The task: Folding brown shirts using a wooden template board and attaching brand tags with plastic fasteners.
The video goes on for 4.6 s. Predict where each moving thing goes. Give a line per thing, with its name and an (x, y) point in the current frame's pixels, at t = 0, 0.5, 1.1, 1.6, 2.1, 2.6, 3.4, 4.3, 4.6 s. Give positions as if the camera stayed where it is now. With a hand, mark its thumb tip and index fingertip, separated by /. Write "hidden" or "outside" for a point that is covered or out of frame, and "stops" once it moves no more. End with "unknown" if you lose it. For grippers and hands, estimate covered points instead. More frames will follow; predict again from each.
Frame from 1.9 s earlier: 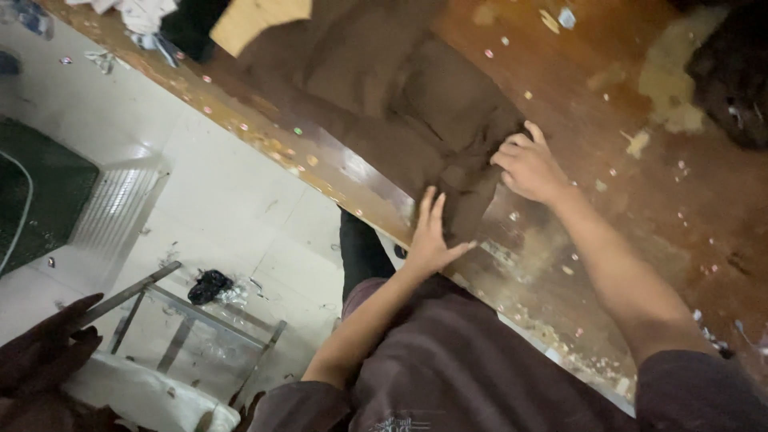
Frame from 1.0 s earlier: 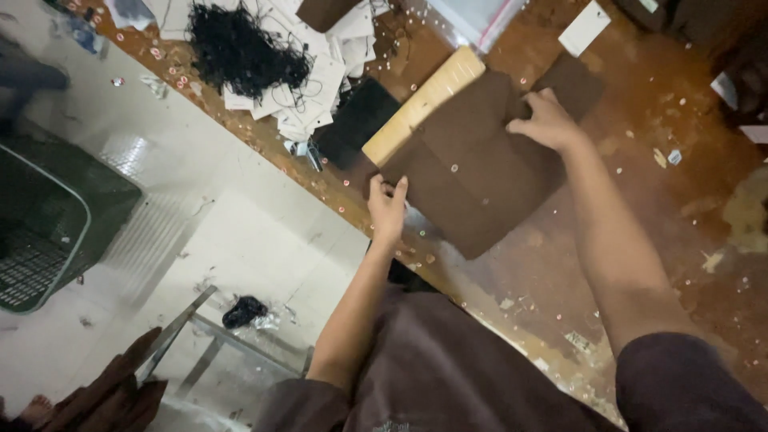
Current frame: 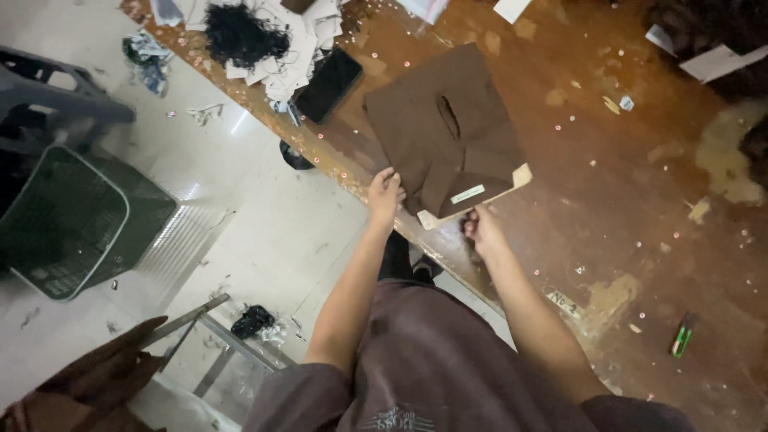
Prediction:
brown shirt: (444, 134) (453, 118) (438, 101) stops
wooden template board: (480, 202) (586, 206) (585, 192) stops
white brand tag with string: hidden hidden outside (336, 10) outside (452, 192) hidden (440, 195) (439, 195)
left hand: (398, 174)/(393, 169) (396, 141)/(393, 147) (322, 65)/(328, 60) (329, 1)/(331, 2) (320, 9)/outside (439, 195)/(455, 179) (432, 163)/(437, 162) (440, 172)/(453, 155) (439, 171)/(452, 151)
right hand: (475, 206)/(477, 211) (618, 257)/(631, 260) outside (357, 3)/(359, 16) (390, 2)/(390, 16) (539, 172)/(530, 187) (432, 181)/(433, 175) (447, 178)/(450, 176) (446, 175)/(450, 172)

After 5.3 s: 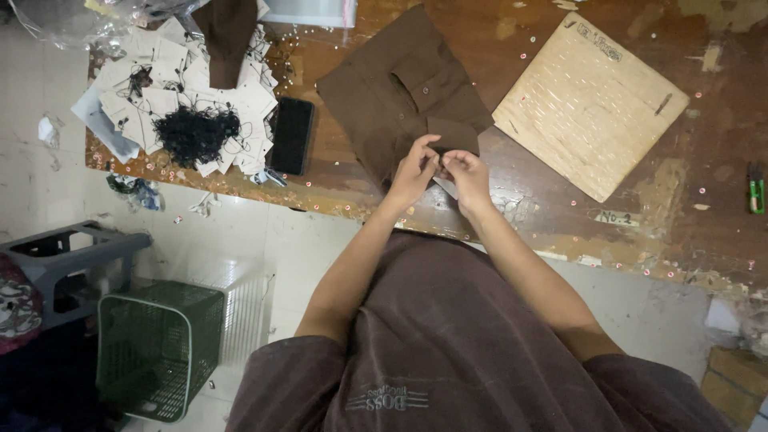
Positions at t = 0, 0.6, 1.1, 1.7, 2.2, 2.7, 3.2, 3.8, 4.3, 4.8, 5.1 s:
brown shirt: (404, 98) (404, 98) (404, 98) (393, 94) outside outside hidden hidden hidden hidden hidden
white brand tag with string: (445, 185) (445, 184) (445, 181) (412, 122) outside hidden hidden hidden hidden hidden hidden
brown shirt: hidden hidden hidden hidden hidden hidden outside outside outside (221, 411) (409, 254)
left hand: (435, 160)/(439, 140) (433, 156)/(437, 137) (441, 156)/(436, 138) (377, 152)/(348, 153) outside outside (353, 237)/(336, 224) outside outside outside (344, 344)/(341, 352)
right hand: (444, 159)/(444, 154) (442, 157)/(443, 152) (445, 158)/(446, 154) (427, 82)/(443, 49) outside unknown

